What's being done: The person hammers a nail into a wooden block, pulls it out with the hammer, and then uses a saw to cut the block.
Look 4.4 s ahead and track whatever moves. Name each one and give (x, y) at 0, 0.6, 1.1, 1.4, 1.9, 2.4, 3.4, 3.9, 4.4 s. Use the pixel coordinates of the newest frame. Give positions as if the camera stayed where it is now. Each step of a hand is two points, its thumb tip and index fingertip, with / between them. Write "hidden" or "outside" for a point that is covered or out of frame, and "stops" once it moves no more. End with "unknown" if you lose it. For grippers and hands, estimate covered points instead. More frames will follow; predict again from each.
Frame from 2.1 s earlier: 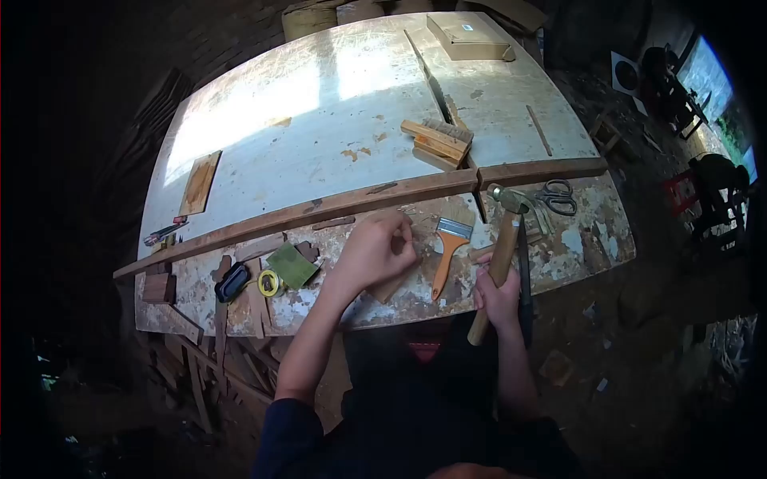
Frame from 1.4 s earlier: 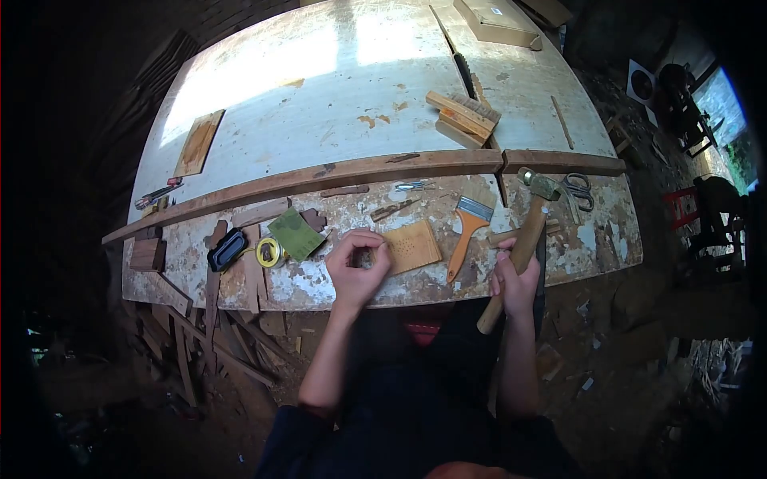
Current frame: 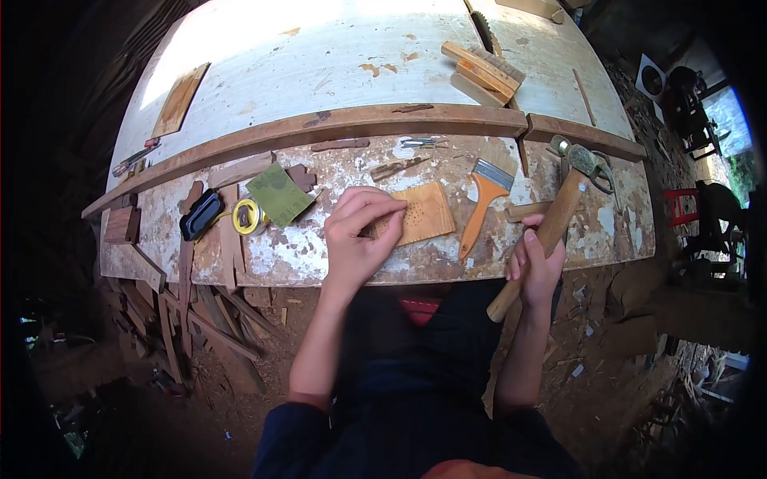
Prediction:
claw hammer with wooden handle: (555, 220) (471, 249) (479, 265) (457, 254) (493, 263) (493, 245) (440, 184) stops
small flat wooden block: (417, 214) (407, 218) (402, 217) (398, 221) (397, 219) (399, 219) (417, 215) (426, 214) (427, 224)
left hand: (398, 212)/(402, 203) (396, 214)/(388, 170) (396, 216)/(387, 168) (396, 215)/(387, 169) (398, 217)/(387, 172) (404, 216)/(388, 168) (412, 207)/(404, 188) (403, 196)/(401, 181) (404, 217)/(404, 211)
right hand: (528, 231)/(524, 219) (470, 309)/(460, 264) (466, 331)/(461, 268) (454, 316)/(453, 262) (474, 334)/(471, 266) (478, 293)/(470, 232) (430, 213)/(435, 170) stops

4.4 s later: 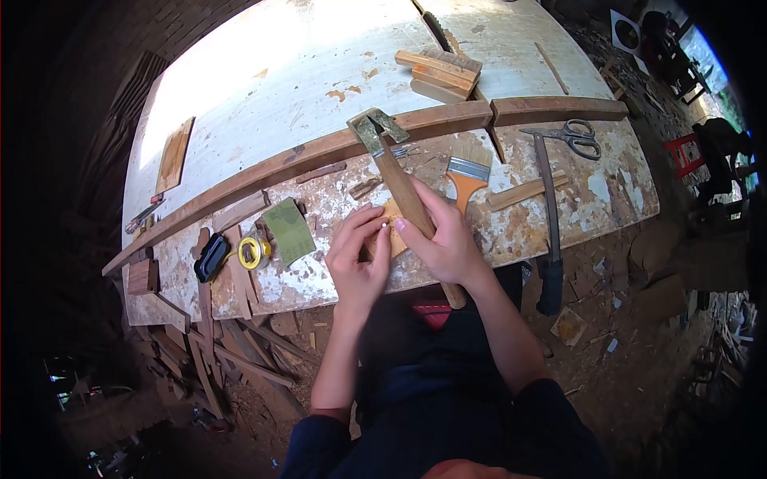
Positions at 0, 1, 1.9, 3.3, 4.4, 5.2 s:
claw hammer with wooden handle: (405, 195) (399, 201) (395, 203) (394, 201) (429, 267) (421, 265)
small flat wooden block: (394, 231) (392, 239) (383, 238) stops
small metal nail: (385, 225) (387, 231) (364, 220) (379, 222) stops
left hand: (384, 228)/(382, 223) (381, 232)/(385, 226) (358, 227)/(359, 219) (375, 230)/(373, 219) (374, 232)/(350, 198) (376, 232)/(350, 197)
right hand: (399, 224)/(401, 178) (394, 228)/(398, 177) (390, 227)/(394, 177) (391, 229)/(393, 180) (429, 314)/(426, 266) (425, 305)/(419, 259)

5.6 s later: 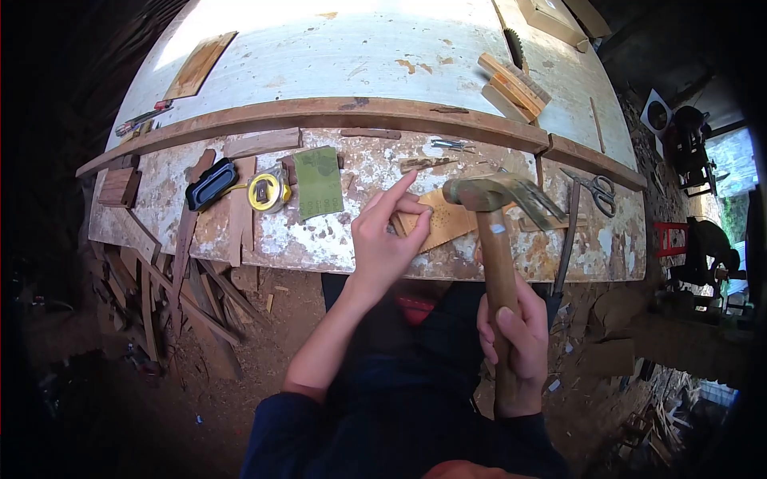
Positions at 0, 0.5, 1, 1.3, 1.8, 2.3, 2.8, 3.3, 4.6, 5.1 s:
claw hammer with wooden handle: (497, 259) (500, 210) (465, 182) (462, 183) (458, 185) (449, 187) (446, 186) (447, 186) (467, 190) (476, 258)
small flat wooden block: (439, 219) (441, 215) (436, 217) (436, 218) (434, 223) (436, 237) (435, 238) (428, 235) (436, 225) (432, 231)
left hand: (423, 212)/(413, 171) (437, 211)/(428, 169) (430, 197)/(422, 173) (430, 207)/(426, 198) (431, 211)/(430, 205) (432, 216)/(432, 211) (429, 214)/(430, 207) (423, 209)/(424, 200) (428, 216)/(428, 189) (422, 217)/(415, 176)
right hand: (500, 305)/(483, 255) (493, 233)/(484, 190) (454, 207)/(458, 164) (454, 208)/(458, 167) (447, 209)/(454, 168) (443, 208)/(448, 166) (440, 206)/(445, 162) (440, 207)/(445, 168) (462, 211)/(457, 169) (480, 303)/(469, 257)

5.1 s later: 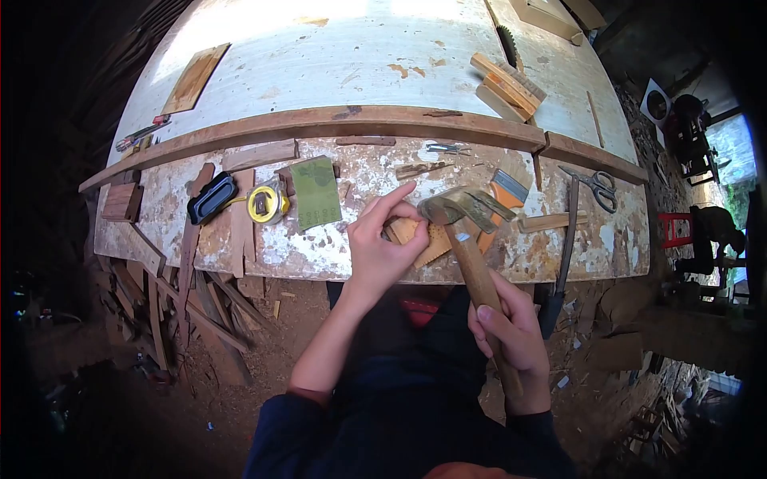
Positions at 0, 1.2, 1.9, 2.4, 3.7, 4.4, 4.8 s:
claw hammer with wooden handle: (472, 263) (486, 267) (490, 206) (448, 207) stops
left hand: (419, 223)/(409, 183) (419, 224)/(413, 186) (442, 227)/(423, 185) (433, 212)/(425, 189) (417, 218)/(420, 212) (416, 215)/(418, 203) (421, 218)/(423, 209)
right hand: (476, 308)/(466, 262) (496, 309)/(475, 266) (483, 232)/(476, 189) (440, 240)/(444, 191) (438, 233)/(442, 189) stops

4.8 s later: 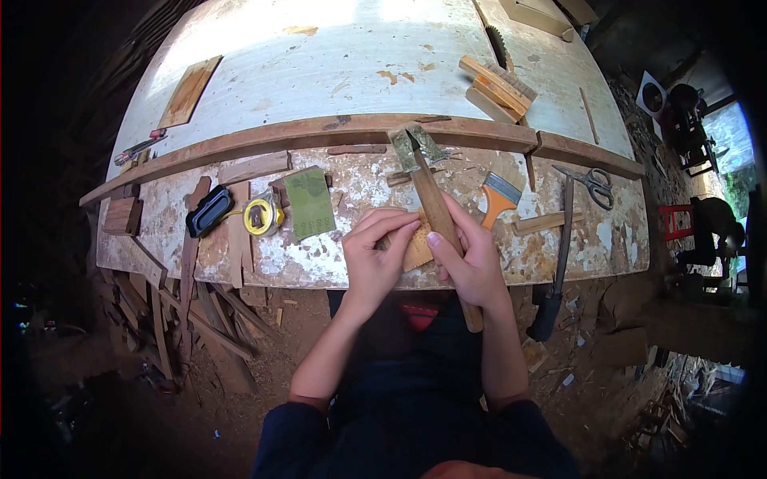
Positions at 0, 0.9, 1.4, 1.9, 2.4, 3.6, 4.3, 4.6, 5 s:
claw hammer with wooden handle: (435, 208) (437, 211) (487, 264) (458, 268) (507, 275) (463, 208) (450, 209) stops
small flat wooden block: (415, 244) (418, 242) (428, 233) (423, 238) (429, 232) (429, 229) (431, 238) (431, 243) (431, 248)
left hand: (412, 225)/(414, 216) (414, 226)/(416, 215) (415, 228)/(405, 192) (415, 230)/(406, 195) (415, 229)/(407, 197) (423, 217)/(418, 208) (427, 223)/(422, 223) stops
right hand: (428, 238)/(432, 193) (433, 238)/(433, 192) (487, 314)/(468, 262) (476, 311)/(458, 275) (505, 337)/(478, 282) (459, 231)/(457, 193) (446, 236)/(450, 193) (446, 237)/(448, 194) (441, 226)/(441, 187)

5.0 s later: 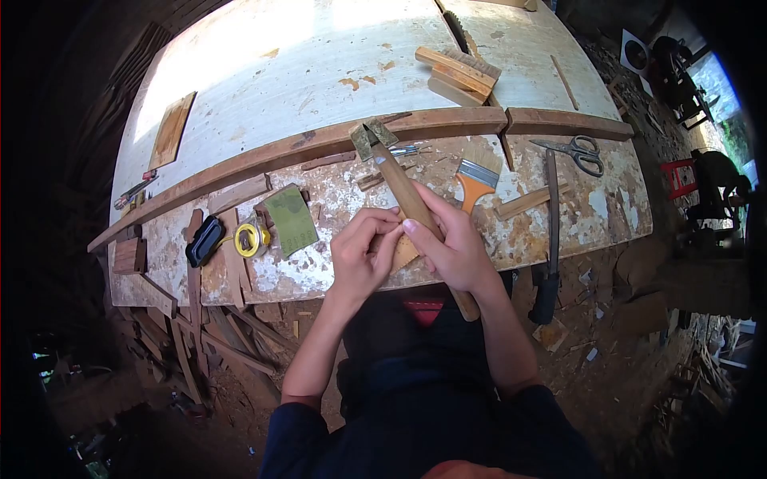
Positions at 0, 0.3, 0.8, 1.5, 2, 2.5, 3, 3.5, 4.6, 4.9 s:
claw hammer with wooden handle: (411, 204) (408, 202) (408, 199) (408, 198) (410, 200) (410, 199) (410, 198) (422, 194) (463, 274) (447, 272)
left hand: (398, 227)/(393, 227) (400, 228)/(395, 228) (397, 224)/(389, 223) (401, 227)/(391, 229) (388, 226)/(383, 218) (395, 228)/(392, 220) (397, 229)/(396, 222) (399, 232)/(400, 213) (397, 236)/(382, 194) (397, 234)/(380, 192)
right hand: (406, 224)/(406, 185) (406, 225)/(405, 186) (406, 221)/(405, 183) (404, 218)/(403, 182) (406, 219)/(403, 186) (406, 219)/(404, 185) (406, 220)/(402, 186) (422, 216)/(413, 176) (470, 335)/(452, 281) (455, 320)/(446, 277)

